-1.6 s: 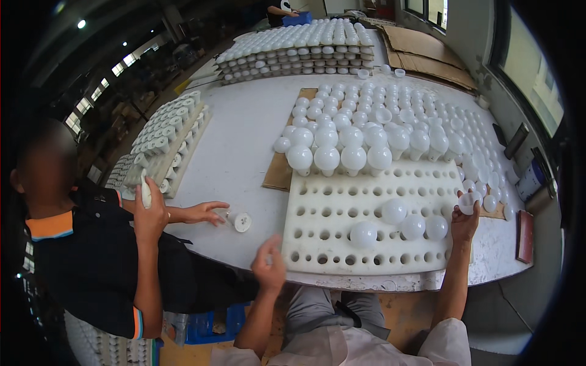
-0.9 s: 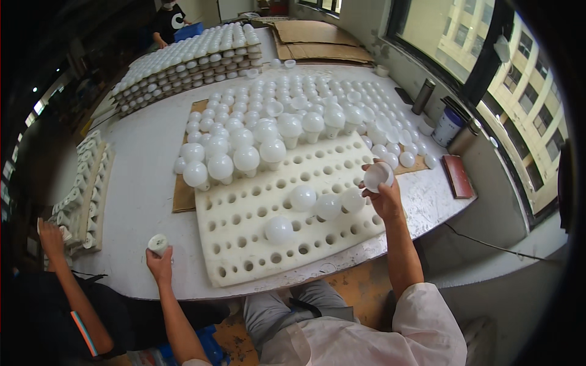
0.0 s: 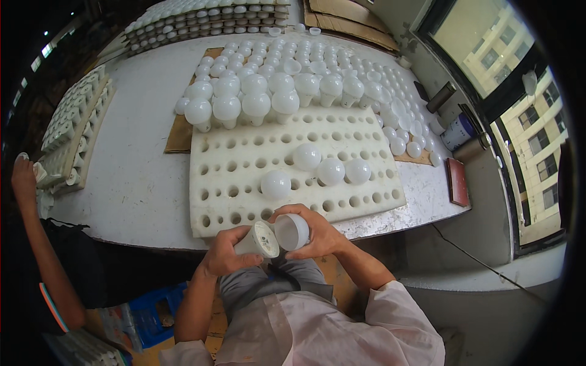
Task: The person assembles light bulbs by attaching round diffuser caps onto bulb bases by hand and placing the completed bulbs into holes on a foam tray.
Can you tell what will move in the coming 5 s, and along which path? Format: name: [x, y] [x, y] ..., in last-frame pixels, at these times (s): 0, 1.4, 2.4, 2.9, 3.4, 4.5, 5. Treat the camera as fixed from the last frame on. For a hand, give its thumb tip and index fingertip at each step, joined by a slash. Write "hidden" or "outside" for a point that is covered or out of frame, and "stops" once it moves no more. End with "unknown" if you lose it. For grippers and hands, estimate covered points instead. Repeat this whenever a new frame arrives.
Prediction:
white diffuser cap: [292, 231] [278, 255] [290, 269] [289, 250] [303, 171] [314, 101] [314, 101]
white diffuser cap: [357, 171] [357, 171] [357, 171] [357, 171] [357, 171] [394, 172] [323, 212]
white LED bulb base: [258, 241] [258, 255] [268, 263] [271, 250] [284, 191] hidden hidden
white LED bulb base: hidden hidden hidden [147, 182] [147, 182] [169, 160] [249, 231]
left hand: [262, 260]/[264, 235] [275, 269]/[266, 247] [281, 266]/[278, 259] [279, 245]/[279, 249] [243, 210]/[273, 219] [169, 171]/[158, 157] [247, 253]/[250, 230]
right hand: [289, 258]/[277, 213] [279, 269]/[261, 237] [277, 273]/[271, 255] [277, 263]/[272, 240] [293, 192]/[312, 148] [395, 177]/[394, 157] [328, 237]/[319, 190]

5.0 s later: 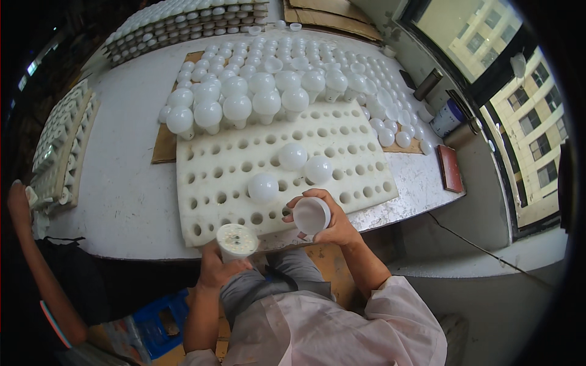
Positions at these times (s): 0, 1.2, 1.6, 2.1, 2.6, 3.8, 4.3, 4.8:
white diffuser cap: [311, 215] [279, 264] [288, 274] [322, 180] [324, 99] stops
white LED bulb base: [236, 243] [256, 268] [265, 274] [305, 198] hidden hidden hidden hidden
white LED bulb base: hidden hidden hidden hidden hidden [113, 139] [113, 139] [143, 180]
left hand: [240, 261]/[241, 238] [273, 286]/[268, 264] [278, 287]/[274, 271] [247, 232]/[260, 231] [209, 232]/[210, 227] [156, 198]/[148, 188] [150, 215]/[133, 205] [150, 188]/[136, 176]
right hand: [319, 239]/[306, 191] [275, 282]/[260, 241] [276, 282]/[268, 261] [302, 205]/[322, 160] [321, 111]/[331, 87] [371, 180]/[388, 155] [370, 178]/[386, 158] [373, 184]/[389, 164]

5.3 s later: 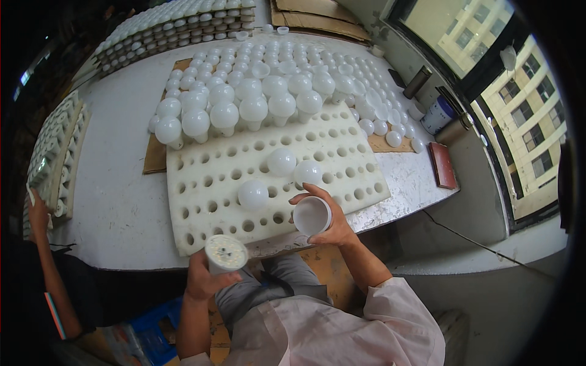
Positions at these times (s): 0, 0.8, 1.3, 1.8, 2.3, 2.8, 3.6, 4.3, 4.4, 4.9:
white diffuser cap: [312, 216] [281, 254] [275, 269] [281, 266] [272, 233] [354, 130] [325, 104] stops
white LED bulb base: [226, 254] [253, 266] [251, 273] [263, 269] [260, 256] [338, 142] hidden hidden hidden hidden
white foam tray with holes: [273, 172] [273, 172] [273, 172] [273, 172] [273, 172] [273, 172] [268, 170] [260, 175] stops
left hand: [229, 276]/[229, 251] [267, 285]/[263, 256] [270, 286]/[263, 266] [279, 280]/[271, 272] [244, 232]/[273, 240] [225, 250]/[222, 237] [179, 241]/[179, 242] [161, 252]/[159, 246] [160, 251]/[159, 247] [161, 249]/[166, 244]
right hand: [308, 244]/[302, 186] [282, 278]/[262, 233] [274, 285]/[251, 251] [275, 280]/[264, 261] [274, 265]/[274, 210] [331, 149]/[367, 111] [360, 162]/[357, 164] [383, 129]/[395, 118] [383, 124]/[394, 107] [374, 124]/[371, 120]

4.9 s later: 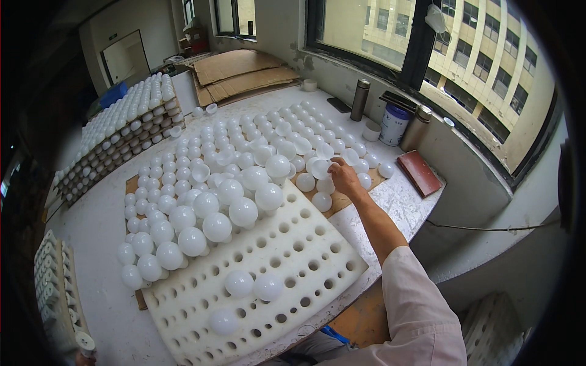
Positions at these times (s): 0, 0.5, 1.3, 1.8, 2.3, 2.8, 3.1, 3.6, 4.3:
white diffuser cap: [320, 168] [343, 195] [363, 229] [369, 263] [318, 322] [292, 357] [291, 361] outside outside
white LED bulb base: [85, 343] [85, 343] [147, 353] outside outside outside outside outside outside
left hand: outside/[185, 360] outside/[165, 363] [159, 351]/[149, 351] outside outside/[278, 361] outside/[281, 363] outside/[281, 364] outside/[281, 365] outside
right hand: [332, 174]/[327, 171] [355, 201]/[353, 194] [361, 238]/[364, 217] [370, 270]/[366, 247] [331, 334]/[308, 294] outside/[274, 347] outside/[269, 352] outside/[266, 361] outside

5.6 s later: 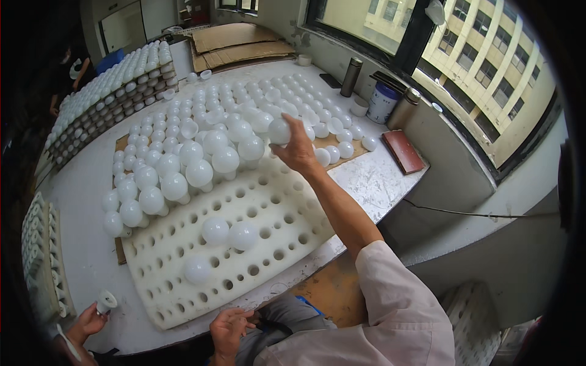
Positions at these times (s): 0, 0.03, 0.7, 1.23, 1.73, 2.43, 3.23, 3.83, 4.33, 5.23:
white diffuser cap: hidden hidden [326, 159] [354, 180] [277, 275] [261, 316] [267, 335] [177, 279] [121, 271] [121, 271]
white LED bulb base: [106, 302] [106, 302] [106, 302] [104, 292] [216, 336] [241, 330] [253, 336] [192, 290] [138, 271] [138, 271]
left hand: [239, 322]/[241, 315] [239, 322]/[240, 316] [136, 321]/[125, 315] [116, 291]/[108, 290] [234, 346]/[226, 324] [258, 344]/[249, 322] [268, 349]/[261, 335] [214, 335]/[219, 319] [160, 345]/[160, 339] [151, 324]/[152, 318]
right hand: [273, 151]/[285, 118] [269, 154]/[278, 121] [328, 170]/[328, 148] [350, 189]/[352, 169] [289, 300]/[266, 251] [271, 337]/[237, 306] [266, 345]/[240, 332] [184, 300]/[162, 263] [155, 280]/[134, 252] [297, 173]/[298, 154]

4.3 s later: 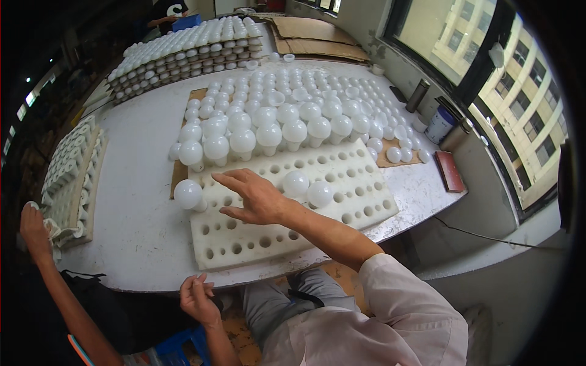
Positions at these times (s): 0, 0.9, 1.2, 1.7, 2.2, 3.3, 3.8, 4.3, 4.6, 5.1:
white diffuser cap: hidden hidden [397, 150] [379, 162] [379, 164] [380, 164] [385, 164] [334, 220] [319, 242] [312, 260]
white LED bulb base: hidden hidden hidden hidden hidden [155, 233] [165, 228] [259, 267] [292, 264] [290, 271]
left hand: [196, 281]/[197, 276] [188, 261]/[190, 256] [191, 261]/[195, 256] [197, 263]/[203, 255] [197, 267]/[200, 257] [178, 269]/[164, 258] [166, 240]/[153, 222] [265, 287]/[260, 263] [298, 282]/[296, 267] [301, 288]/[296, 273]
right hand: [231, 210]/[222, 176] [368, 165]/[372, 148] [397, 152]/[399, 143] [382, 164]/[381, 150] [377, 168]/[380, 152] [379, 168]/[380, 151] [384, 168]/[384, 153] [333, 243]/[324, 201] [320, 266]/[305, 222] [313, 285]/[296, 245]

